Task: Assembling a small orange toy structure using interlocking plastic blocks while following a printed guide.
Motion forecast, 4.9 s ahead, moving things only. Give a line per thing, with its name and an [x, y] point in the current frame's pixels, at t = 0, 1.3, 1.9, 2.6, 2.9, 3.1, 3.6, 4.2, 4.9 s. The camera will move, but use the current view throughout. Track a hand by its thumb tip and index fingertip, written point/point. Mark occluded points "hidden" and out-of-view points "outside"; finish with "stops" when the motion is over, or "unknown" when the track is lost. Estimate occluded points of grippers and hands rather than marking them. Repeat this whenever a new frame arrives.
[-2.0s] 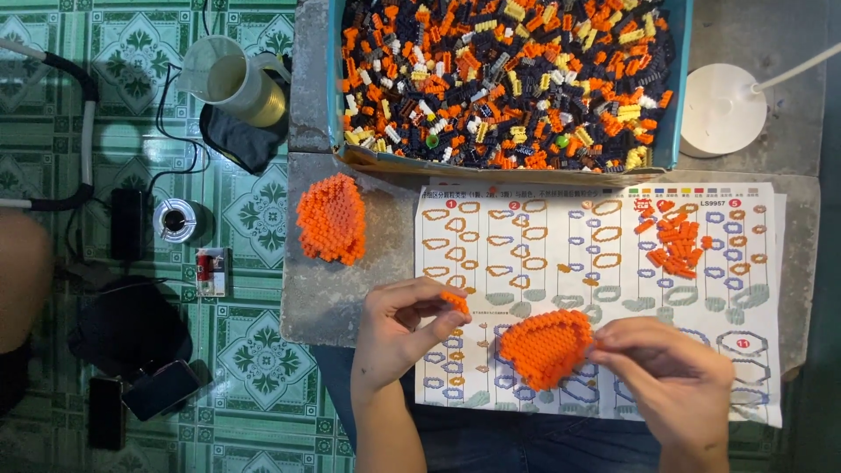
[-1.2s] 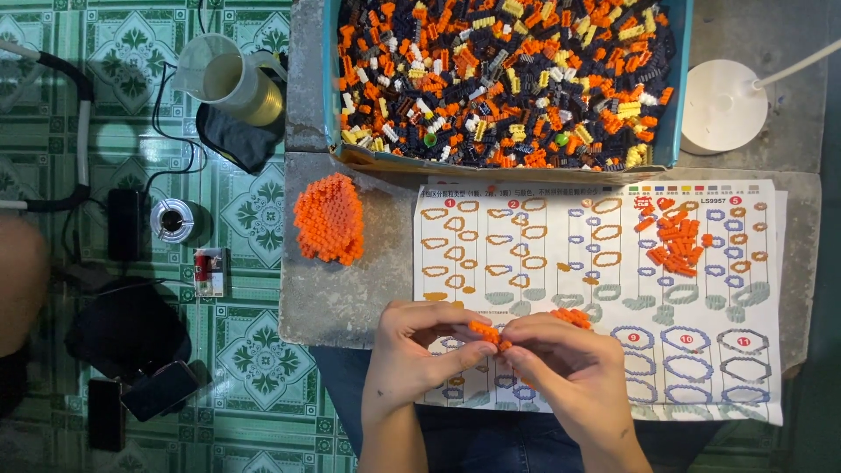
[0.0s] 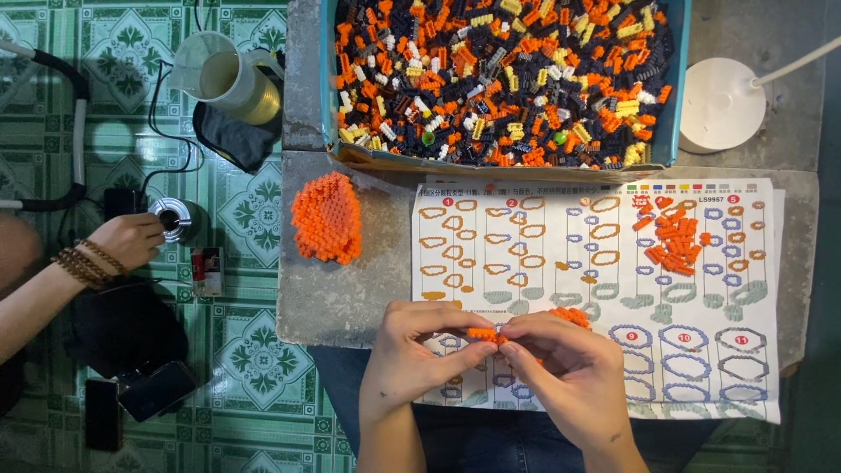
small orange block strip assembly: [482, 334] [494, 353] [493, 352] [483, 336] [479, 329] [477, 327] [474, 322] [484, 329] [491, 333]
small orange brick: [653, 255] [653, 255] [653, 255] [653, 255] [659, 255] [656, 257] [575, 340] [508, 341] [513, 339]
left hand: [489, 354]/[491, 325] [493, 378]/[494, 340] [483, 374]/[487, 329] [484, 360]/[486, 316] [481, 355]/[474, 327] [478, 353]/[475, 326] [478, 346]/[475, 326] [487, 355]/[482, 336] [492, 360]/[494, 338]
right hand: [506, 352]/[505, 333] [505, 380]/[513, 364] [506, 377]/[508, 356] [642, 306]/[645, 288] [666, 274]/[681, 251] [660, 270]/[665, 248] [591, 343]/[582, 319] [513, 355]/[511, 325] [515, 352]/[516, 327]

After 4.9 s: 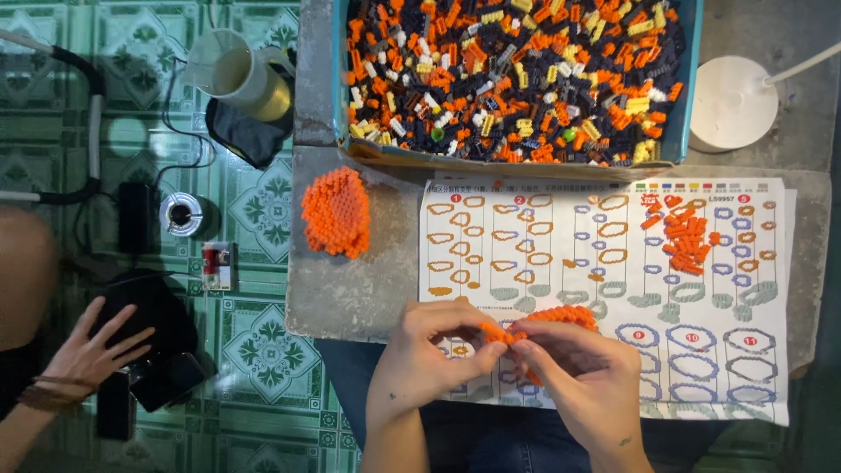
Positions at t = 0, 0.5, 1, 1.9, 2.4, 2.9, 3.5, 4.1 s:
small orange block strip assembly: [495, 332] [500, 339] [501, 347] [501, 349] stops
small orange brick: [516, 338] [528, 356] [535, 365] stops
left hand: [496, 359]/[498, 337] [505, 367]/[506, 356] [510, 378]/[510, 361] [508, 380]/[508, 367] [508, 380]/[510, 366] [509, 385]/[510, 370] [506, 382]/[507, 365] [504, 380]/[497, 374]
right hand: [519, 352]/[521, 327] [521, 361]/[522, 336] [523, 366]/[525, 343] [523, 367]/[524, 342] [522, 367]/[523, 342] [519, 371]/[522, 345] stops

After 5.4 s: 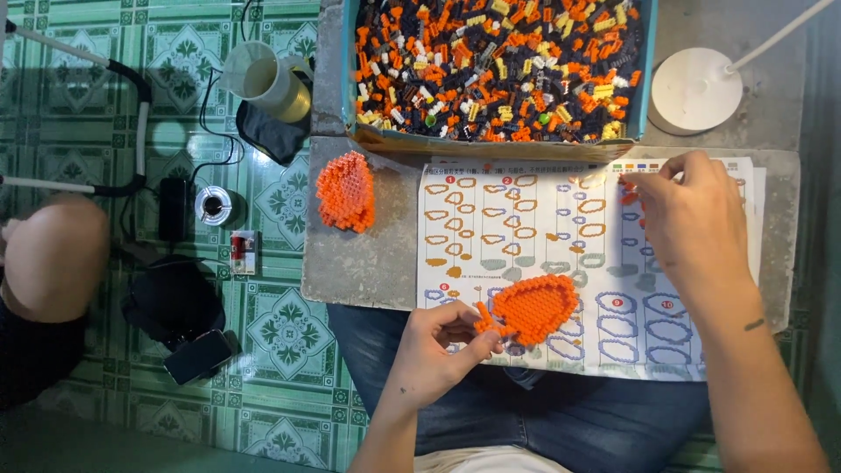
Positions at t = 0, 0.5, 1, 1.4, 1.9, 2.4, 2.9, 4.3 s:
small orange block strip assembly: [489, 323] [483, 323] [495, 331] [500, 337] [502, 335] stops
small orange brick: [627, 183] [576, 255] [515, 340] [518, 345] [518, 346] [519, 343] hidden hidden
left hand: [496, 340]/[490, 335] [484, 346]/[470, 338] [498, 349]/[486, 342] [504, 355]/[496, 348] [506, 354]/[492, 346] [506, 353]/[492, 345] [500, 347]/[486, 337] [501, 347]/[497, 330]
right hand: [644, 195]/[630, 177] [609, 269]/[601, 252] [531, 351]/[537, 345] [530, 357]/[534, 347] [532, 358]/[536, 350] [533, 354]/[531, 346] [575, 296]/[570, 269] [532, 344]/[535, 318]

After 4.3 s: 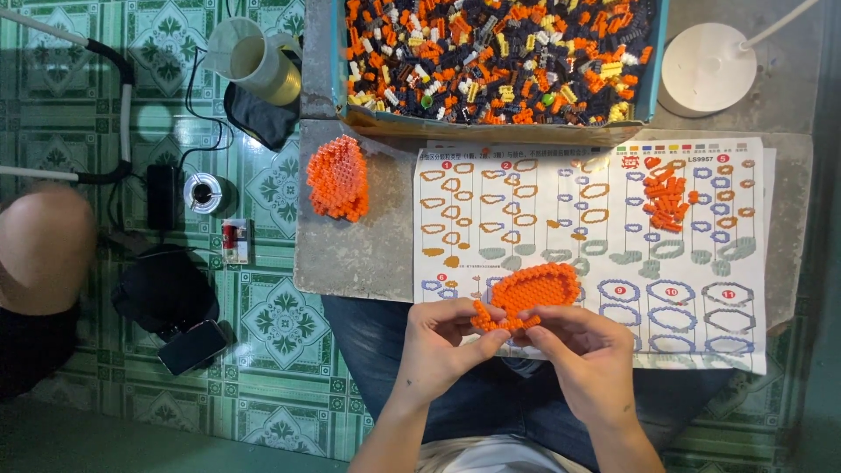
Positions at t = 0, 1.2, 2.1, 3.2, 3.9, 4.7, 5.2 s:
small orange block strip assembly: [502, 322] [499, 323] [497, 321] [498, 324] [515, 323] [521, 328] [524, 333]
right hand: [534, 336]/[537, 309] [533, 341]/[538, 314] [529, 339]/[534, 312] [527, 341]/[536, 315] [545, 329]/[551, 305] [551, 330]/[554, 304] [553, 334]/[556, 307]

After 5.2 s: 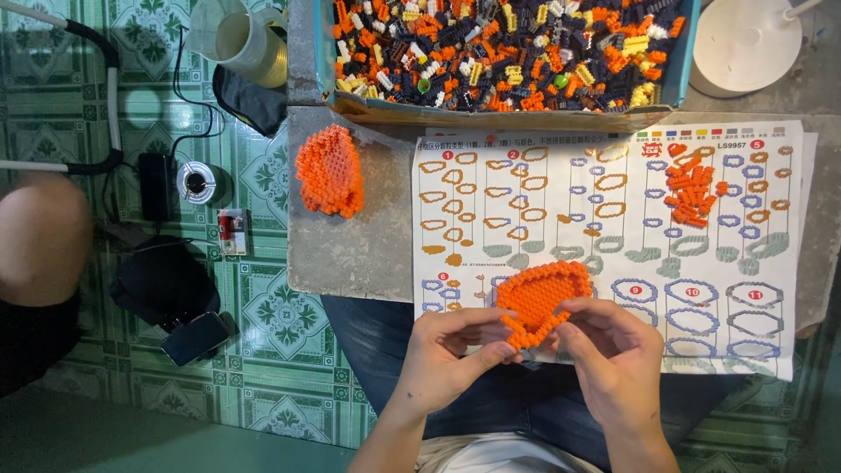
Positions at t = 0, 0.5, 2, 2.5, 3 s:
small orange block strip assembly: [531, 335] [531, 342] [563, 302] [561, 300] [566, 305]
right hand: [563, 336]/[566, 307] [560, 344]/[566, 310] [565, 320]/[589, 278] [565, 319]/[586, 277] [574, 323]/[587, 279]

